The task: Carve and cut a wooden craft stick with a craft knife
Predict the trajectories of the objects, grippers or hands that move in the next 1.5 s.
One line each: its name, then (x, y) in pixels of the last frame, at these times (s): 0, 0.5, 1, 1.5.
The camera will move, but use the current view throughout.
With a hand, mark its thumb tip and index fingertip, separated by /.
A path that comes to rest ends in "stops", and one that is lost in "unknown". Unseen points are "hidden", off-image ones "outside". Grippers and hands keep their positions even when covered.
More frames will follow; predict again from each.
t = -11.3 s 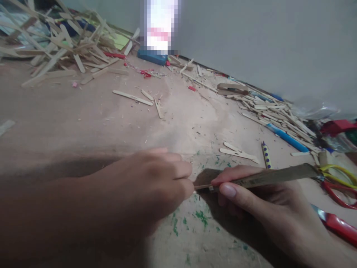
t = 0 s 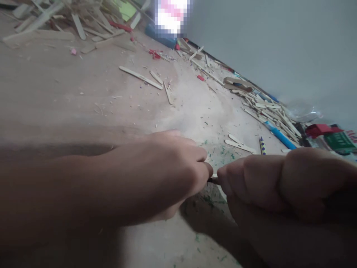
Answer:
wooden craft stick: (214, 176) (206, 175) (207, 173) (202, 176)
left hand: (183, 177)/(185, 188) (183, 169)/(180, 183) (180, 174)/(179, 192) (181, 171)/(178, 192)

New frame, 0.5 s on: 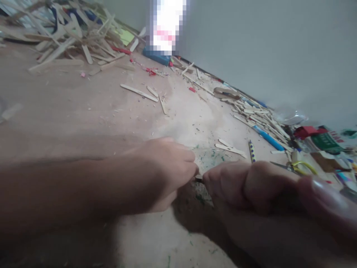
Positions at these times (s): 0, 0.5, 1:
left hand: (179, 171)/(176, 184) (176, 176)/(175, 191) (177, 173)/(174, 192)

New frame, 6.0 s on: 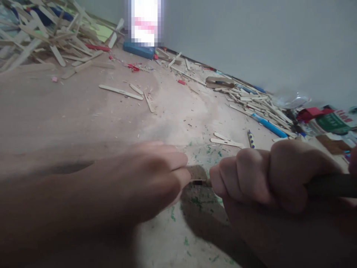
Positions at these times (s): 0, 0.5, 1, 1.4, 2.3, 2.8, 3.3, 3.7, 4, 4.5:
craft knife with long olive-brown handle: (205, 183) (202, 184) (206, 179) (203, 179) (194, 178) (204, 175) (208, 168) (207, 171) (197, 178) (206, 170)
wooden craft stick: (195, 180) (193, 182) (195, 175) (192, 175) (194, 172) (193, 174) stops
left hand: (173, 180)/(170, 199) (165, 177)/(163, 203) (163, 172)/(165, 200) (160, 167)/(164, 193) (166, 174)/(170, 192) (163, 174)/(166, 194) (167, 173)/(171, 188) (163, 174)/(171, 189) (156, 179)/(170, 194) (156, 171)/(160, 200)

